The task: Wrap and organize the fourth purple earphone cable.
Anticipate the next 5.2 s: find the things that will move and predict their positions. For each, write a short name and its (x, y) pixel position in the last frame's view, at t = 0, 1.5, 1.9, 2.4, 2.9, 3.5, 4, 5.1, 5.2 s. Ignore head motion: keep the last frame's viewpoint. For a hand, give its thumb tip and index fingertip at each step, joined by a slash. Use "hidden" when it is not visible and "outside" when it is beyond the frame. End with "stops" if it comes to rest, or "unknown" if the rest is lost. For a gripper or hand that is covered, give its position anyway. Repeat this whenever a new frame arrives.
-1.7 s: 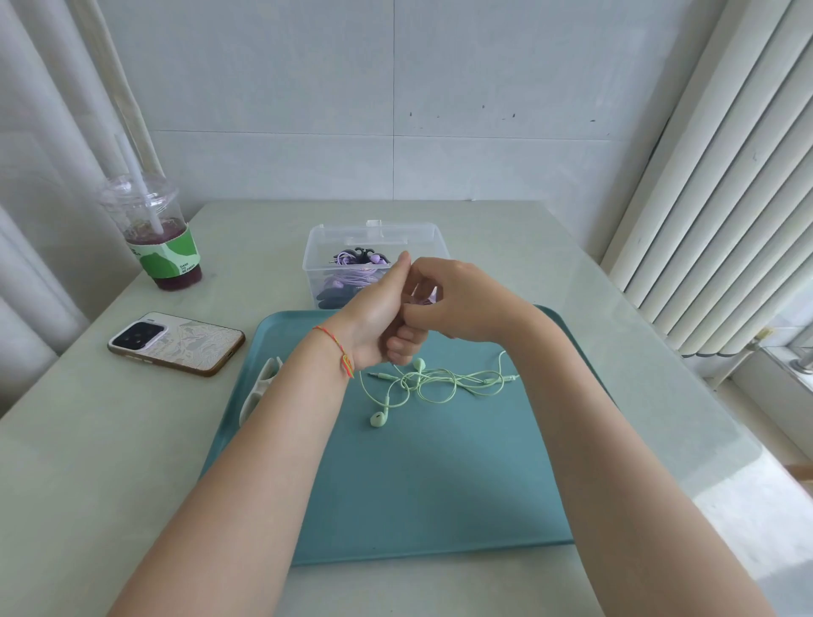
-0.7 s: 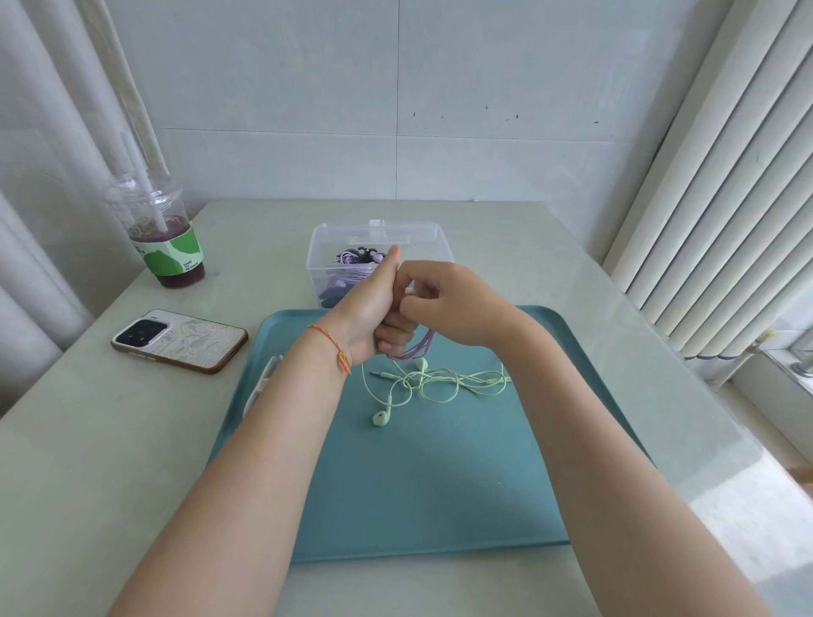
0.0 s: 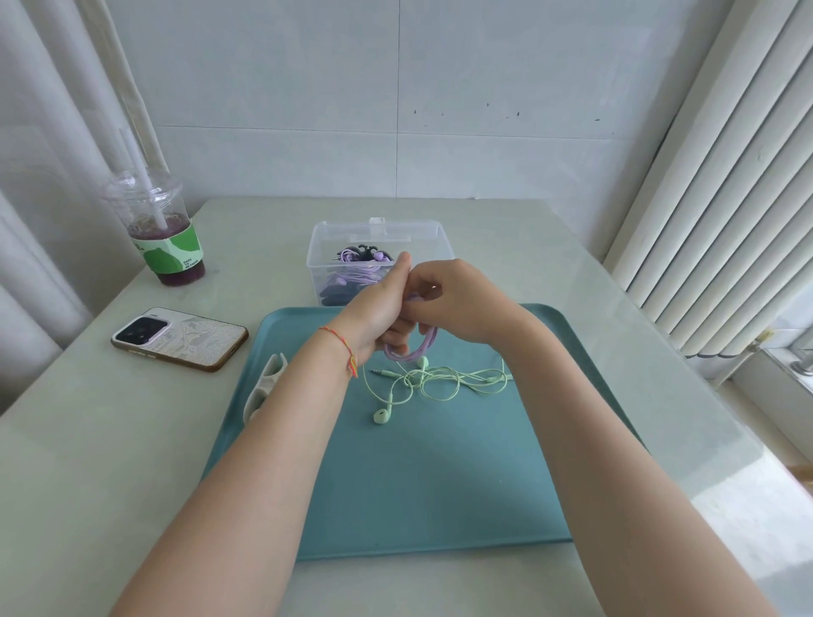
purple earphone cable: (414, 337) (419, 296) (425, 287) (432, 284) (439, 284) (458, 298) (455, 295) (398, 263) (395, 264)
off-white cable clip: (264, 385) (351, 281) (411, 292) (420, 286) (426, 283) (431, 296) (439, 285) (387, 259) (384, 259)
left hand: (406, 254)/(423, 305) (376, 293)/(382, 269) (417, 228)/(447, 277) (418, 259)/(428, 292) (426, 275)/(417, 290) (434, 246)/(432, 291) (437, 274)/(427, 283) (382, 217)/(408, 242) (374, 213)/(399, 239)
right hand: (408, 308)/(407, 310) (423, 275)/(419, 266) (421, 264)/(415, 255) (431, 259)/(423, 252) (436, 258)/(428, 252) (452, 271)/(444, 268) (445, 264)/(452, 260) (410, 279)/(407, 244) (404, 280)/(395, 255)

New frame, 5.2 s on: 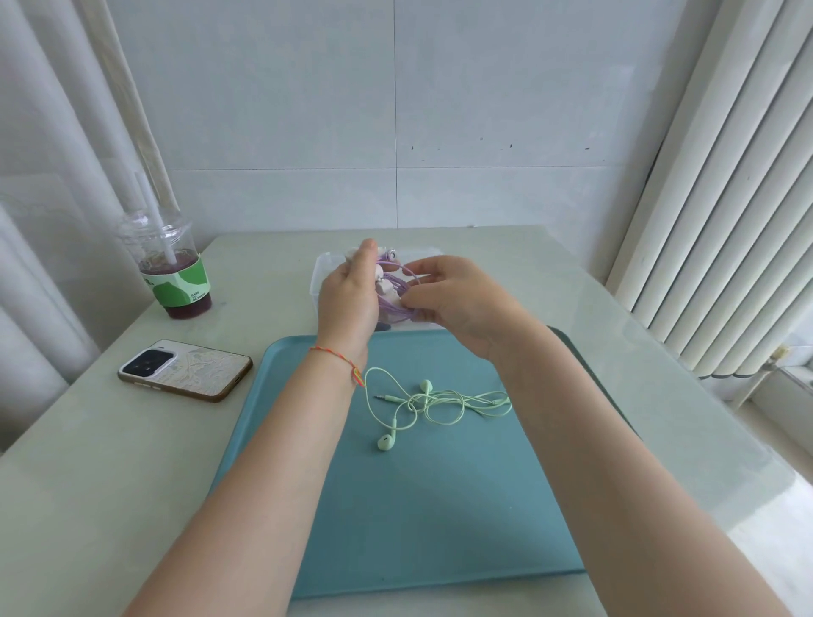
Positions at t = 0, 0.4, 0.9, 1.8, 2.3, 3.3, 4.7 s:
purple earphone cable: (395, 288) (391, 271) (415, 271) (427, 280) (425, 275) (425, 284) (395, 305)
off-white cable clip: (384, 281) (389, 268) (408, 270) (412, 274) (410, 267) (411, 268) (390, 282)
left hand: (373, 240)/(398, 263) (363, 233)/(383, 241) (381, 260)/(387, 275) (427, 279)/(416, 278) (419, 264)/(410, 280) (417, 266)/(407, 279) (386, 272)/(384, 275)
right hand: (404, 303)/(395, 279) (411, 282)/(405, 289) (441, 267)/(435, 276) (433, 272)/(425, 286) (427, 260)/(412, 269) (423, 266)/(415, 277) (414, 290)/(409, 304)

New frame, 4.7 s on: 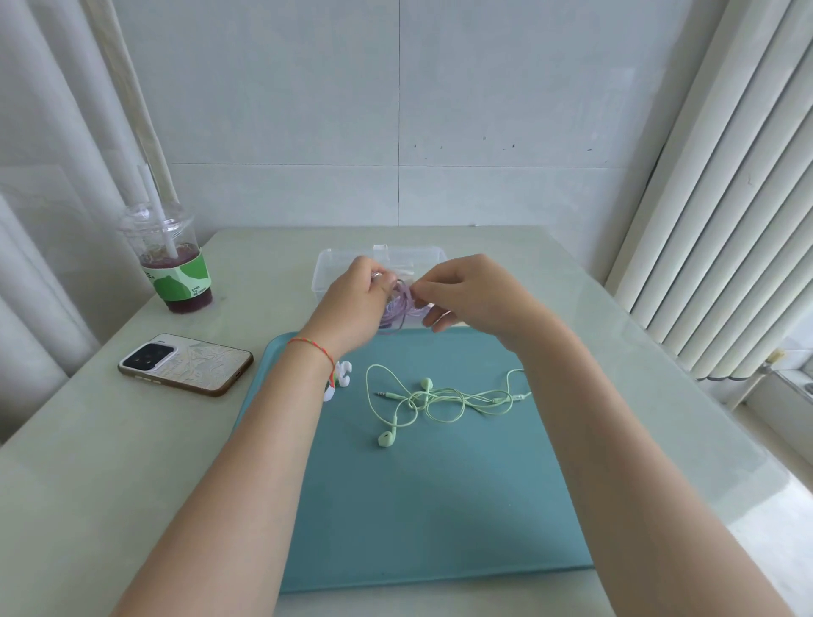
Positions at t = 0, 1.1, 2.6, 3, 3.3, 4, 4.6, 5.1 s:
purple earphone cable: (398, 303) (421, 345) (414, 312) (411, 306) (404, 318) (412, 343) (420, 321) (414, 317)
off-white cable clip: (393, 280) (414, 303) (417, 274) (414, 277) (414, 291) (423, 308) (428, 288) (412, 293)
left hand: (389, 270)/(386, 273) (430, 325)/(429, 292) (421, 284)/(404, 265) (422, 287)/(415, 253) (406, 291)/(406, 264) (407, 314)/(442, 303) (409, 287)/(417, 272) (384, 288)/(389, 279)
right hand: (417, 289)/(412, 302) (419, 296)/(419, 297) (446, 264)/(450, 279) (436, 288)/(447, 294) (426, 297)/(437, 279) (446, 306)/(441, 297) (437, 295)/(443, 286) (441, 288)/(432, 280)

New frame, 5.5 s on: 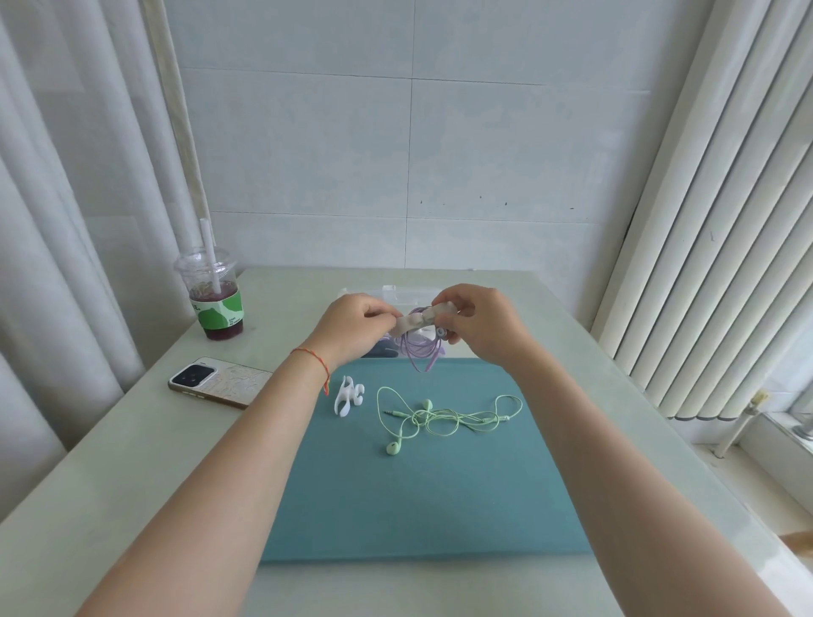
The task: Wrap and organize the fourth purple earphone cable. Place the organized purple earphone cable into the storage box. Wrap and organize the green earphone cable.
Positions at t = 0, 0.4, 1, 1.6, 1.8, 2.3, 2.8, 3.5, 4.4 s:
purple earphone cable: (422, 343) (416, 337) (389, 294) (365, 332) (371, 334) stops
off-white cable clip: (420, 318) (417, 314) (394, 284) (386, 323) stops
green earphone cable: (441, 419) (441, 419) (441, 419) (441, 419) (441, 419) (441, 419) (443, 347) (465, 350) (418, 390)
left hand: (392, 316)/(405, 324) (390, 309)/(395, 310) (339, 316)/(348, 300) (339, 310)/(340, 300) (326, 302)/(331, 295) (394, 372)/(385, 386) (425, 336)/(417, 349) (408, 309)/(411, 322) (386, 293)/(422, 314)
right hand: (442, 320)/(438, 313) (435, 315)/(435, 310) (407, 286)/(412, 288) (393, 308)/(387, 312) (408, 284)/(399, 288) (421, 369)/(418, 369) (471, 292)/(468, 296) (510, 329)/(490, 333) (428, 338)/(424, 357)

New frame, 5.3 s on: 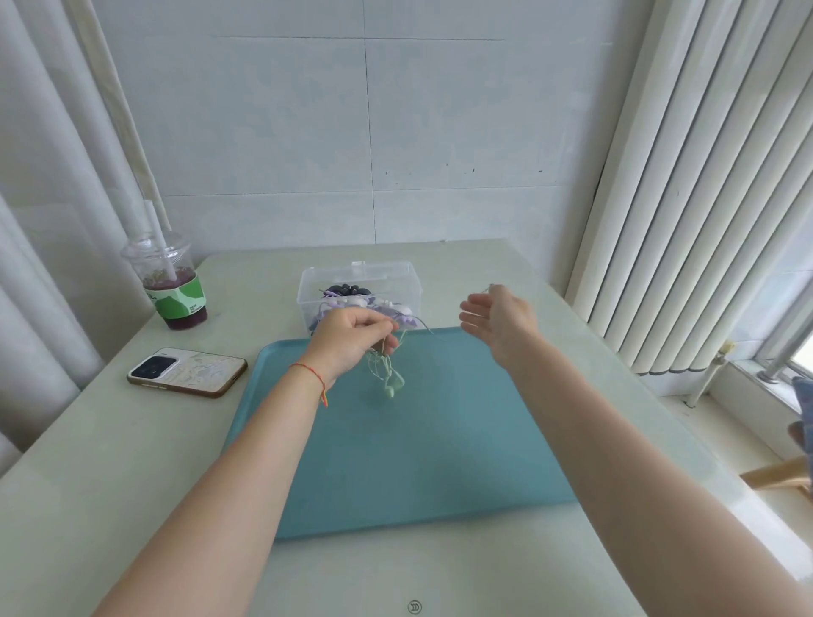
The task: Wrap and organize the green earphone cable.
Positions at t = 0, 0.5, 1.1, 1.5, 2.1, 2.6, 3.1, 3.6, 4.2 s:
green earphone cable: (386, 359) (394, 347) (401, 340) (395, 316) (401, 320) (383, 294) (377, 314) (379, 291) (403, 319)
left hand: (389, 325)/(396, 330) (395, 298)/(396, 303) (395, 338)/(399, 316) (381, 302)/(374, 291) (397, 300)/(394, 292) (357, 279)/(344, 270) (351, 282)/(335, 278) (366, 276)/(349, 275) (365, 305)/(358, 308)
right hand: (488, 295)/(469, 304) (397, 322)/(402, 320) (396, 309)/(418, 320) (413, 292)/(423, 304) (401, 279)/(411, 283) (426, 292)/(430, 298) (440, 292)/(450, 277) (389, 280)/(386, 315) (424, 315)/(414, 307)

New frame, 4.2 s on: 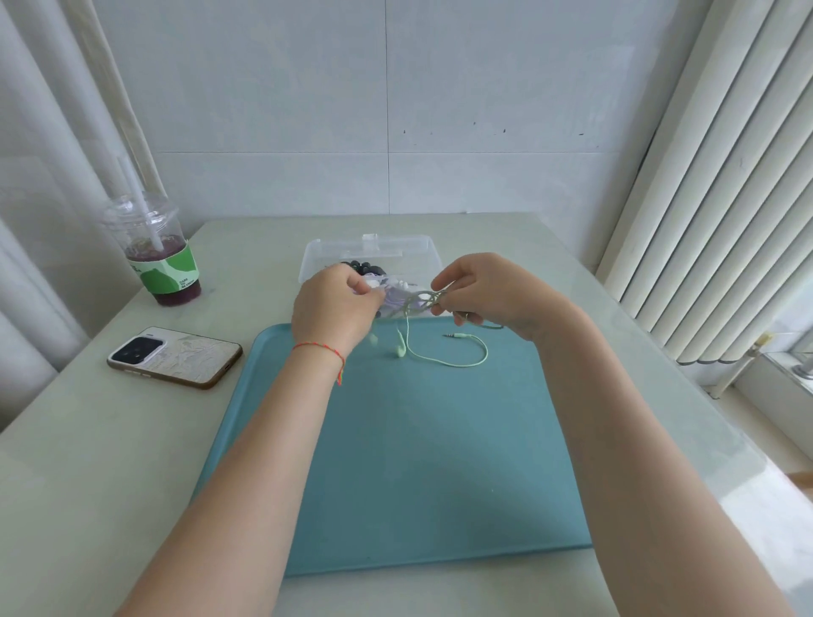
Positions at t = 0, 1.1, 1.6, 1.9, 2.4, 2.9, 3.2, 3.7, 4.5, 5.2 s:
green earphone cable: (422, 308) (401, 323) (406, 324) (421, 324) (435, 325) (417, 327) (410, 322) (417, 309) (396, 285) (399, 294)
left hand: (378, 290)/(370, 293) (394, 308)/(395, 321) (412, 291)/(424, 282) (427, 307)/(431, 308) (432, 333)/(434, 321) (404, 300)/(414, 304) (386, 278)/(399, 277) (411, 295)/(396, 279) (390, 284)/(375, 274) (401, 274)/(395, 278)
right hand: (448, 305)/(437, 295) (459, 265)/(484, 262) (433, 254)/(444, 275) (469, 240)/(468, 269) (494, 228)/(480, 264) (476, 249)/(489, 220) (394, 306)/(421, 322) (414, 296)/(420, 308) (405, 318)/(402, 297) (406, 291)/(410, 288)

